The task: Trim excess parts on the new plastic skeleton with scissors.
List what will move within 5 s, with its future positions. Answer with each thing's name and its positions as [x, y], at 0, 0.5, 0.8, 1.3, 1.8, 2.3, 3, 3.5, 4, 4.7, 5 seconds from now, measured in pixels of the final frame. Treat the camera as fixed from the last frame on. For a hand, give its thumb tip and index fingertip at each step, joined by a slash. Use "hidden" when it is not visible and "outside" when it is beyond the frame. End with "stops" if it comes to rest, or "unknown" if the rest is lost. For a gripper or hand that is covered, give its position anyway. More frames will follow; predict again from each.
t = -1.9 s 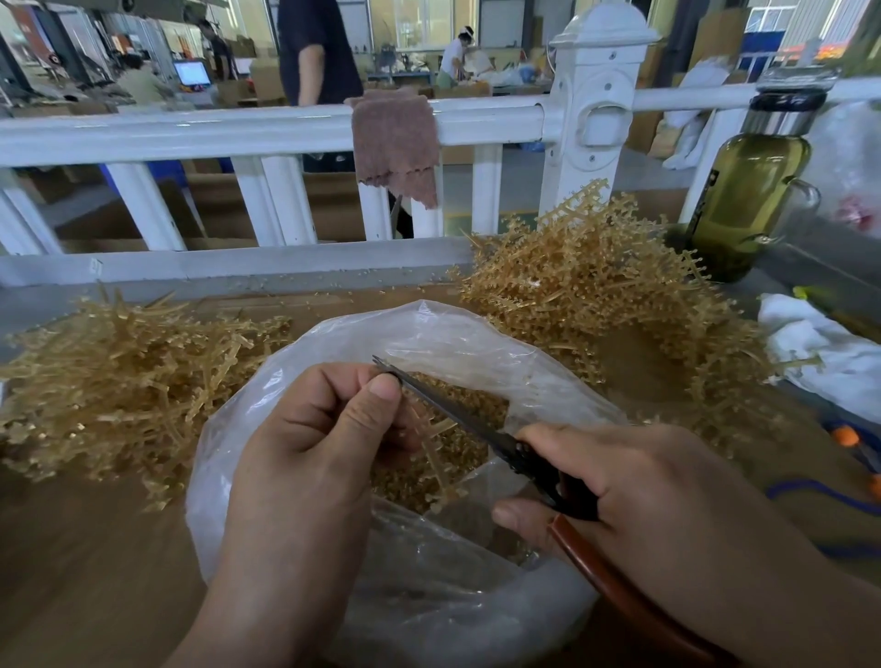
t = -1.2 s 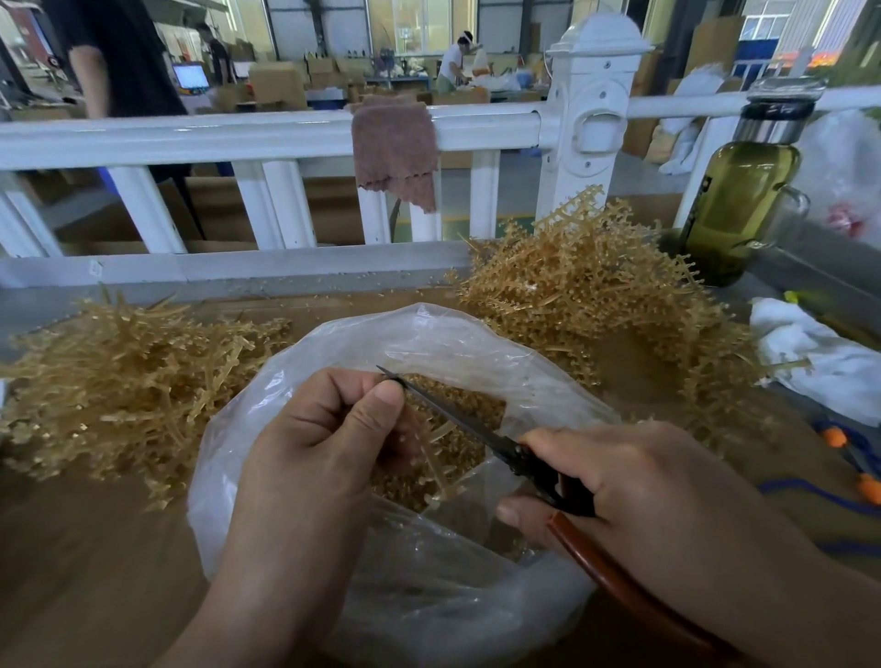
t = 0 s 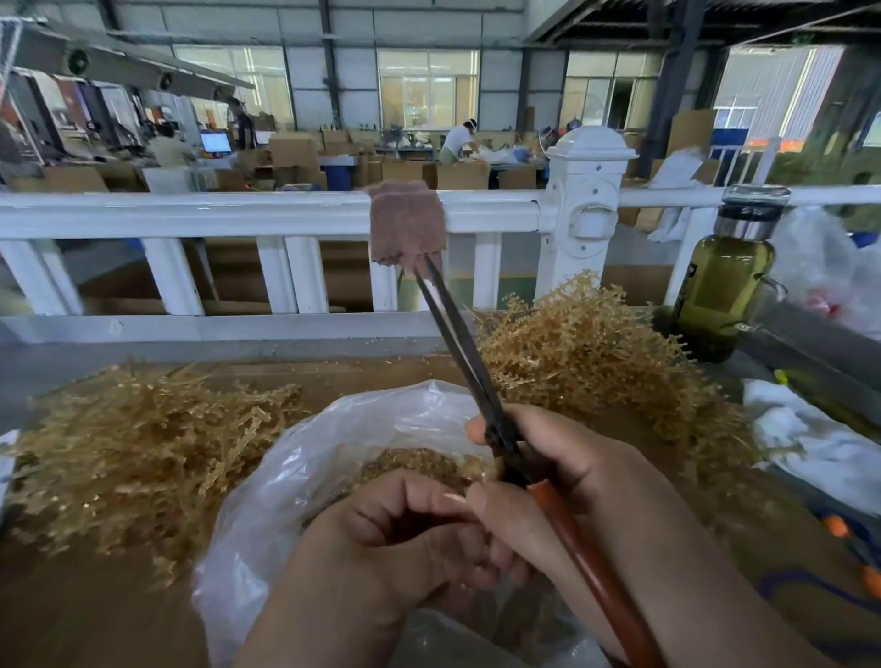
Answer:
scissors with red-brown handles: [518, 459] [521, 506] [519, 517] [505, 519] [549, 511] [547, 537] [544, 544] [555, 544] stops
amber plastic skeleton sprig: [465, 499] [403, 442] [398, 446] [384, 441] [327, 416] [347, 433] [364, 442] stops
left hand: [499, 572]/[484, 539] [419, 470]/[416, 481] [456, 484]/[429, 478] [451, 538]/[414, 472] [364, 440]/[379, 436] [380, 457]/[384, 457] [400, 472]/[397, 468] [403, 477]/[403, 475] [410, 475]/[410, 473] stops
right hand: [459, 495]/[456, 423] [461, 532]/[460, 469] [480, 570]/[456, 464] [453, 557]/[449, 487] [511, 576]/[494, 479] [509, 604]/[500, 509] [522, 611]/[504, 501] [527, 600]/[516, 537] [525, 607]/[507, 536] [529, 591]/[531, 548] [526, 590]/[529, 547]

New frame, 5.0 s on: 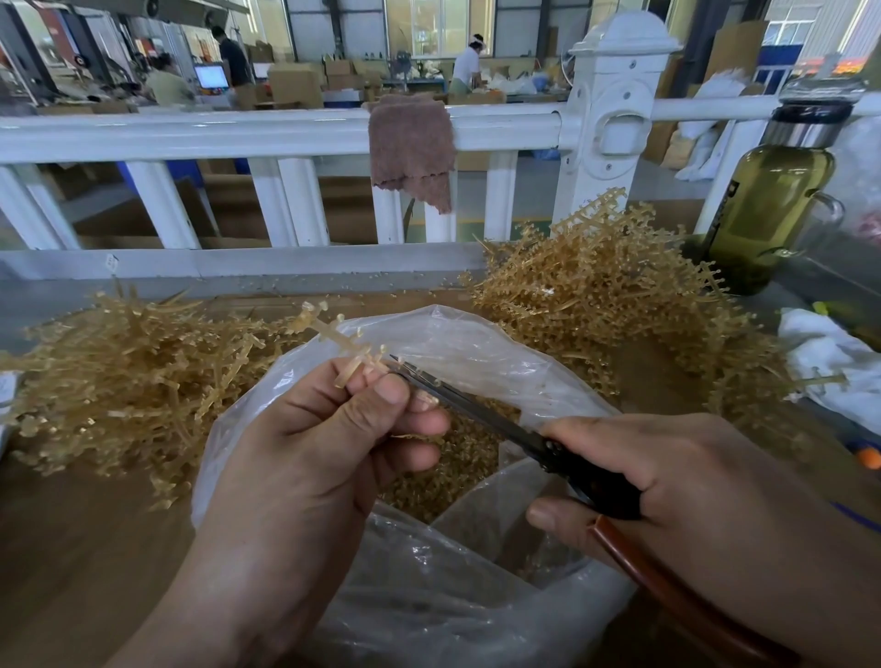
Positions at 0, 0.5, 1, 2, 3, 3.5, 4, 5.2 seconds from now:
amber plastic skeleton sprig: [361, 353] [362, 353] [367, 355] [359, 351] [356, 353] [355, 351] [357, 352] [377, 364]
left hand: [400, 386]/[409, 390] [399, 389]/[407, 394] [401, 391]/[407, 398] [396, 387]/[398, 396] [417, 392]/[396, 393] [391, 387]/[391, 393] [395, 392]/[395, 398] [402, 396]/[402, 408]
right hand: [535, 510]/[539, 471] [540, 508]/[546, 478] [532, 527]/[549, 481] [537, 519]/[540, 470] [535, 508]/[563, 493] [535, 513]/[561, 497] [542, 509]/[577, 498] [538, 516]/[547, 483]

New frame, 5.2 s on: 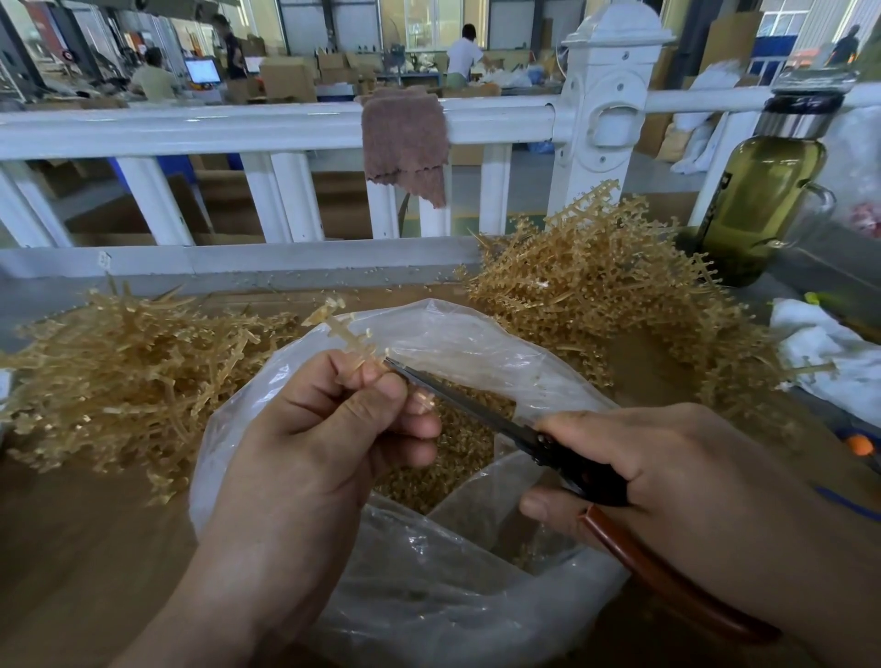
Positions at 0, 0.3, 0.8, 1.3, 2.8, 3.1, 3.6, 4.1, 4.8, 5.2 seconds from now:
amber plastic skeleton sprig: [372, 357] [365, 357] [374, 360] [375, 363] [396, 375] [408, 380] [411, 380] [413, 381] [414, 396] [413, 397]
left hand: [397, 388]/[396, 400] [382, 375]/[382, 389] [381, 368]/[392, 394] [381, 374]/[396, 396] [381, 364]/[383, 386] [383, 374]/[388, 385] [382, 379]/[396, 391] [392, 377]/[392, 388] [399, 380]/[402, 406] [383, 375]/[396, 399]
right hand: [531, 503]/[541, 472] [519, 502]/[539, 474] [526, 512]/[528, 457] [519, 505]/[529, 459] [518, 514]/[506, 432] [519, 508]/[513, 440] [522, 498]/[521, 440] [524, 495]/[535, 453] [525, 501]/[559, 490] [516, 516]/[525, 469]

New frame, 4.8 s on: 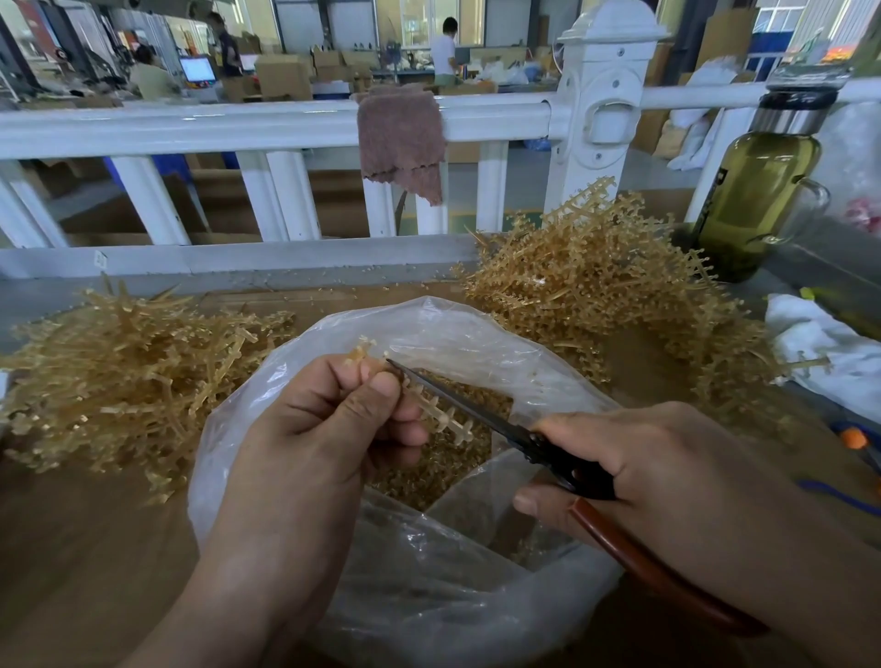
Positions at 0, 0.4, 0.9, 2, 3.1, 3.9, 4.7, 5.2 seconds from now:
amber plastic skeleton sprig: [410, 393] [409, 393] [419, 401] [404, 409] [425, 417] [419, 418] stops
left hand: [395, 377]/[398, 403] [379, 372]/[392, 396] [384, 379]/[398, 401] [372, 365]/[374, 388] [381, 375]/[397, 396] [384, 380]/[389, 394] [386, 381]/[390, 393] [382, 376]/[385, 388]
right hand: [520, 495]/[554, 485] [511, 511]/[522, 465] [520, 495]/[540, 475] [514, 495]/[521, 451] [511, 495]/[521, 461] [510, 502]/[551, 493] [508, 500]/[561, 500] [508, 506]/[534, 479]

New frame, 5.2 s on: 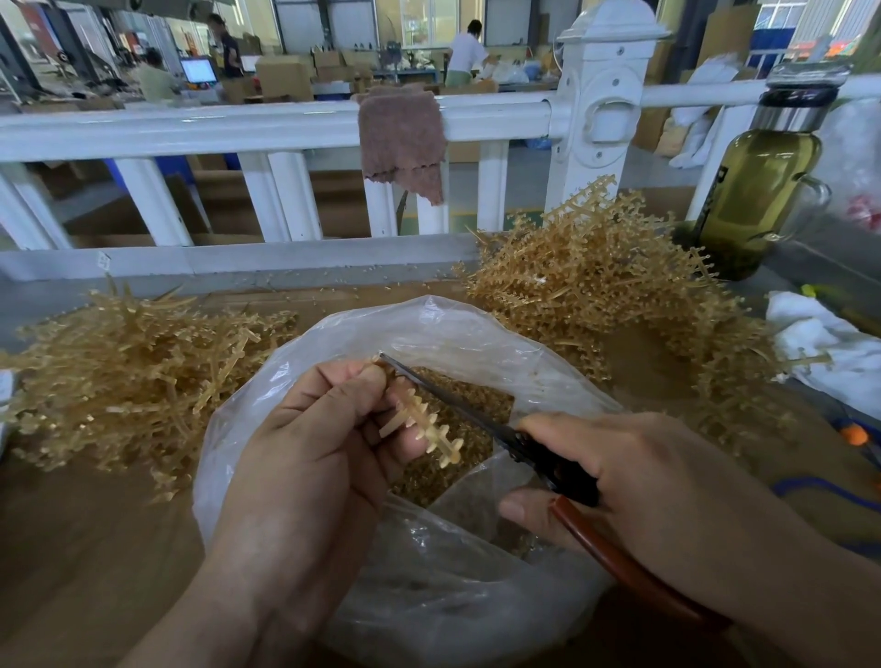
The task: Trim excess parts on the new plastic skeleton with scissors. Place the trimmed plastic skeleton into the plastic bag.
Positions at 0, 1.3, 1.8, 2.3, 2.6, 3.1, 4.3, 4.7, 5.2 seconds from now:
scissors with red-brown handles: [538, 457] [536, 468] [561, 432] [588, 394] [582, 404] [557, 427] [528, 361] [542, 367] [549, 373]
branched amber plastic skeleton: hidden hidden [392, 423] [392, 423] [404, 423] [408, 421] [438, 380] [452, 378] [449, 387]
left hand: [383, 375]/[387, 387] [394, 385]/[397, 401] unknown
right hand: [508, 502]/[534, 476] [501, 502]/[553, 497] unknown

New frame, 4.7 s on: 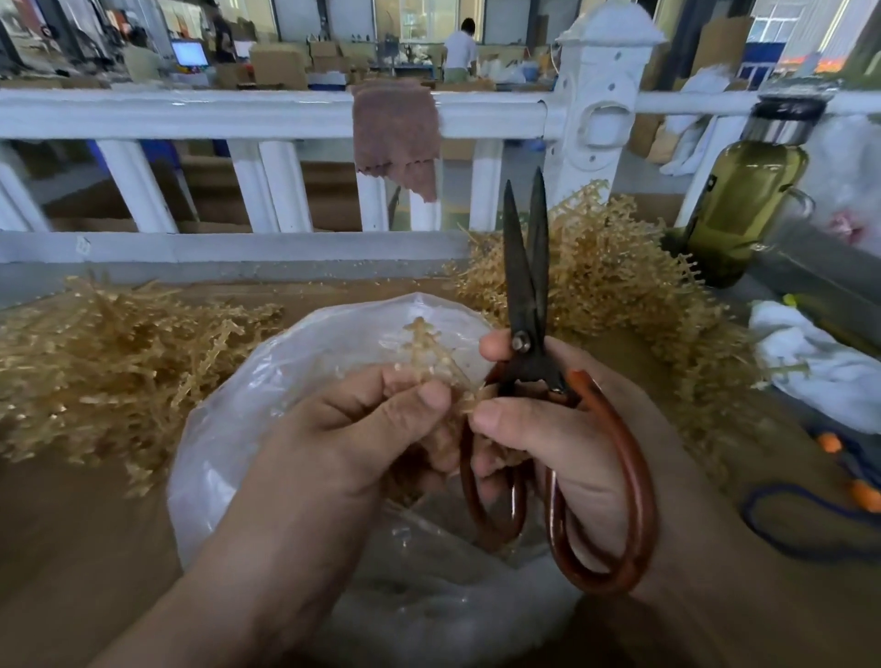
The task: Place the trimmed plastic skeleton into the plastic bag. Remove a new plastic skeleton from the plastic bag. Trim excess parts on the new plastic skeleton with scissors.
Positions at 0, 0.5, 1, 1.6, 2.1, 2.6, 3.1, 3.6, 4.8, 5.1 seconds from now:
scissors with red-brown handles: [533, 372] [539, 378] [559, 367] [594, 344] [517, 406] [527, 399] [529, 408] [496, 427] [495, 440] [495, 440]
branched amber plastic skeleton: [440, 379] [438, 387] [447, 380] [467, 410] [416, 384] [415, 387] [301, 341] [267, 333] [293, 340] [289, 339]
left hand: [450, 393]/[449, 423] [428, 394]/[456, 405] [428, 438]/[451, 399] [475, 489]/[457, 443] [469, 432]/[458, 418] [474, 418]/[490, 435] [356, 356]/[356, 353] [302, 333]/[309, 333] [332, 342]/[353, 334] [345, 344]/[348, 336]
right hand: [468, 425]/[476, 349] [482, 429]/[482, 354] [496, 422]/[499, 342] [548, 351]/[535, 314] [449, 446]/[469, 368] [465, 450]/[478, 358] [467, 428]/[476, 369] [453, 490]/[454, 395] [452, 503]/[458, 426] [450, 505]/[464, 431]

